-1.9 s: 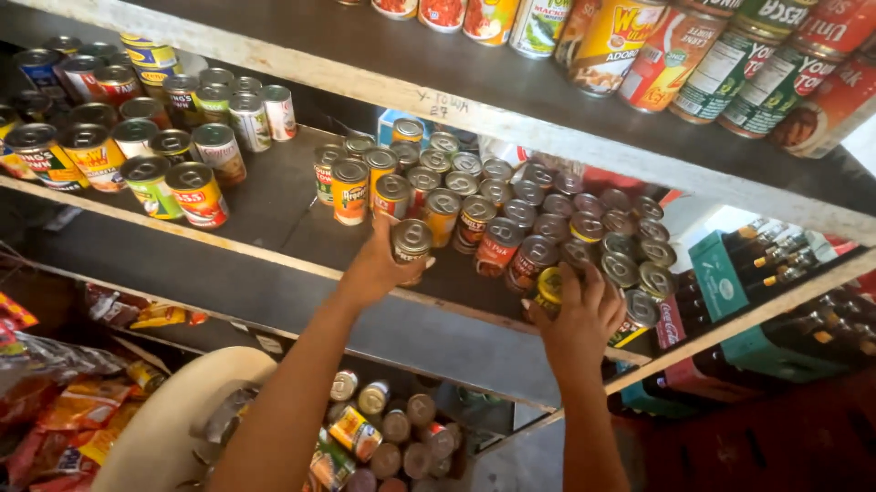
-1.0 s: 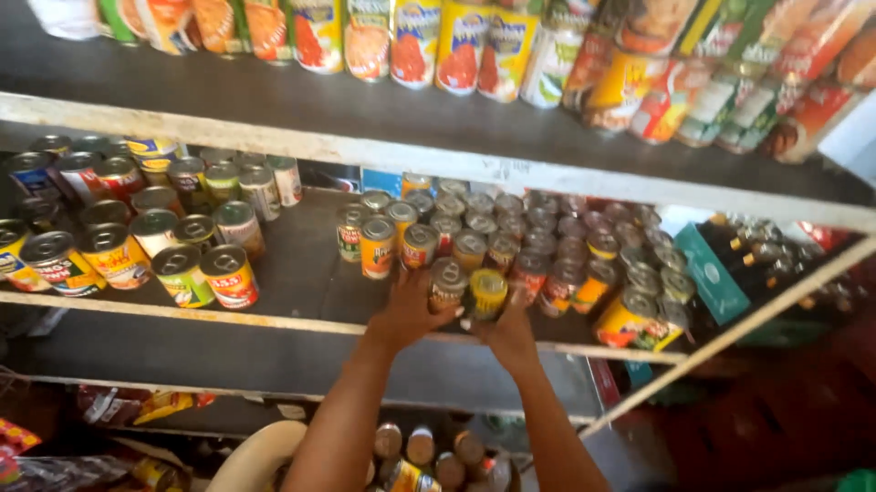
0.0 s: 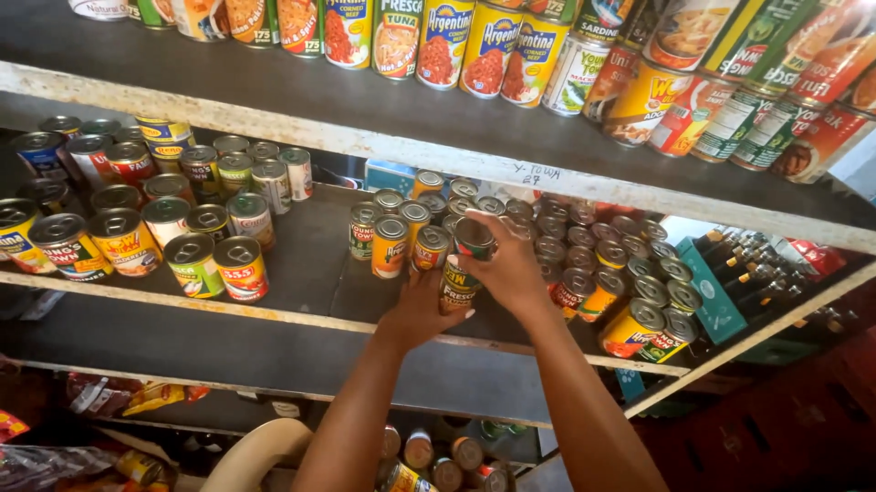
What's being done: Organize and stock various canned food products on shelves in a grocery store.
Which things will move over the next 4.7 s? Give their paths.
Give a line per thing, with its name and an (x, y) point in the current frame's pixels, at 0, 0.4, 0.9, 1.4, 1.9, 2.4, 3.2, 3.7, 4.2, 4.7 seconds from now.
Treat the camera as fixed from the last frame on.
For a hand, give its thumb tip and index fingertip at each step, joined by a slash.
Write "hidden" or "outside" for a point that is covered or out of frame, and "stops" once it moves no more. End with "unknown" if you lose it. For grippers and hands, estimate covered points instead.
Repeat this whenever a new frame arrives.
Fresca tuna can: (457, 294) (454, 291) (456, 288) (447, 286) (452, 294) (483, 313) (596, 94) (617, 93) (605, 73) (604, 63)
green Mega sardines can: (469, 253) (470, 250) (466, 247) (455, 247) (465, 243) (503, 249) outside outside outside outside
left hand: (470, 315)/(447, 256) (468, 310)/(449, 252) (469, 307)/(442, 252) (459, 310)/(438, 260) (446, 281)/(440, 250) (480, 295)/(471, 252) (631, 20)/(606, 1) (619, 93)/(583, 85) (614, 72)/(580, 89) (620, 76)/(589, 76)
right hand: (455, 259)/(469, 209) (452, 280)/(485, 231) (567, 269)/(599, 248) (541, 292)/(570, 262) (455, 287)/(467, 261) (512, 302)/(523, 267) (648, 45)/(647, 36) (628, 130)/(645, 108) (592, 119)/(603, 91) (585, 111)/(593, 70)

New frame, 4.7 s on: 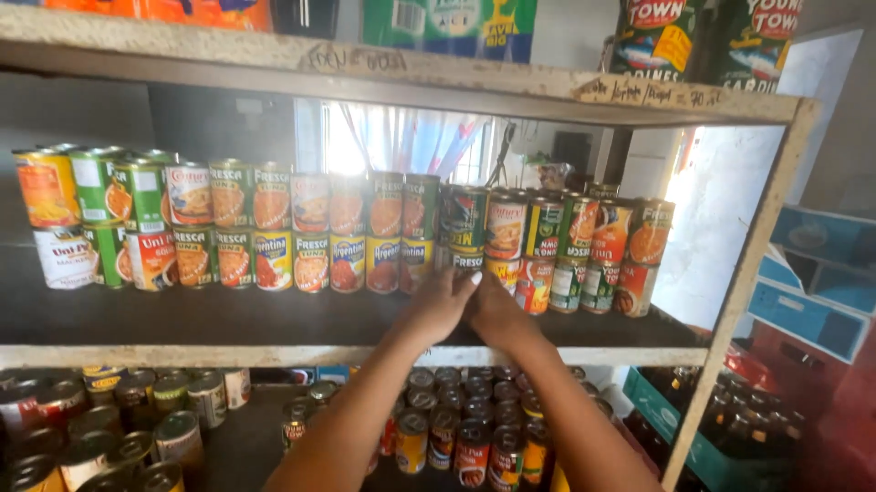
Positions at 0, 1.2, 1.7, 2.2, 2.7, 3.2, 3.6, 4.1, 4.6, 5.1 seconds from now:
red Young's Town sardines can: (505, 458) hidden (516, 431) (460, 434) (429, 453) (432, 477) (433, 475) (428, 477) (425, 403) (421, 310)
yellow Argentina corned beef can: (568, 476) (568, 476) (575, 451) (539, 453) (454, 433) (421, 430) (436, 422) (429, 431) (445, 387) (434, 229)
left hand: (474, 276)/(460, 275) (528, 453)/(523, 430) (532, 452)/(504, 410) (486, 444)/(446, 411) (449, 464)/(423, 430) (441, 466)/(424, 447) (434, 462)/(418, 436) (424, 470)/(413, 439) (426, 440)/(403, 392) (425, 273)/(416, 254)
right hand: (460, 301)/(459, 273) (652, 475)/(660, 456) (560, 473)/(594, 435) (526, 472)/(552, 433) (467, 436)/(455, 410) (425, 450)/(408, 444) (475, 442)/(468, 407) outside/(444, 444) outside/(477, 406) (455, 293)/(444, 271)

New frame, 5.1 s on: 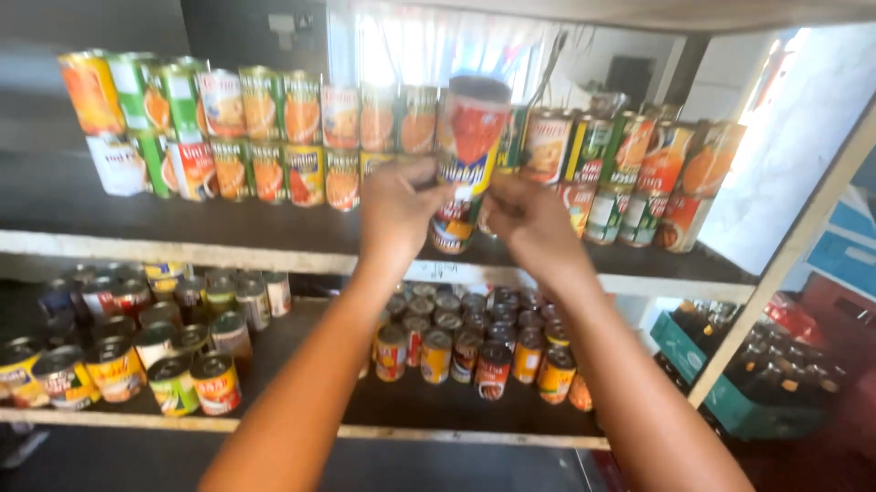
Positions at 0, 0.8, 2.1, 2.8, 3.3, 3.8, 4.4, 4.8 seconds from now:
red Young's Town sardines can: (453, 227) (451, 208) (465, 198) stops
green Young's Town sardines can: (623, 396) (623, 396) (623, 396) (623, 396) (629, 390) (620, 387) (453, 325) (449, 331)
brown-orange labelled can: (593, 367) (593, 367) (593, 367) (593, 367) (605, 354) (495, 342) (440, 369) (439, 372)
left hand: (459, 184)/(450, 164) (442, 216)/(427, 193) (447, 207)/(452, 176) (565, 354)/(572, 336) (611, 357)/(614, 319) (522, 347)/(496, 307) (455, 368)/(430, 334) (452, 370)/(432, 339)
right hand: (490, 208)/(479, 185) (484, 237)/(479, 205) (492, 221)/(482, 197) (664, 401)/(680, 383) (611, 397)/(640, 383) (595, 398)/(623, 384) (442, 349)/(459, 316) (436, 356)/(455, 320)

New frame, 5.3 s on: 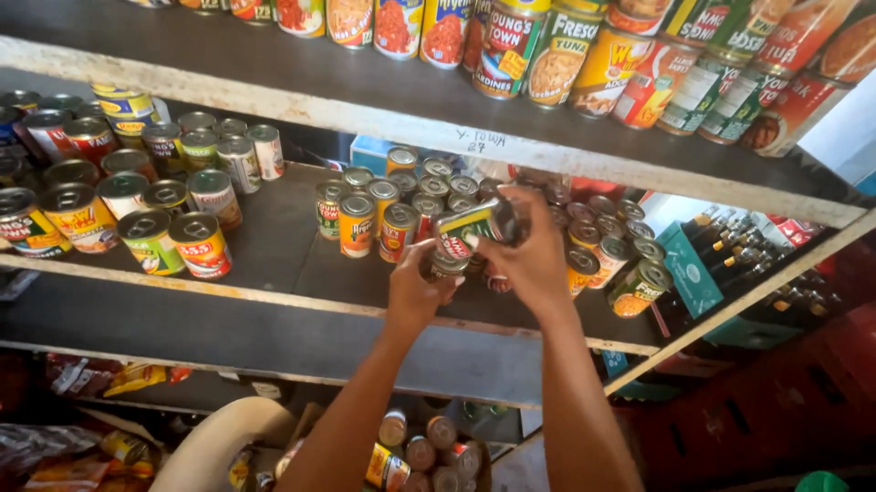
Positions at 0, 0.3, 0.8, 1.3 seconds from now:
green Young's Town sardines can: (475, 228) (460, 240) (452, 238) (451, 235)
brown-orange labelled can: (446, 267) (442, 285) stops
right hand: (475, 243)/(499, 195) (453, 243)/(465, 199) (444, 244)/(459, 197) (470, 250)/(470, 200)

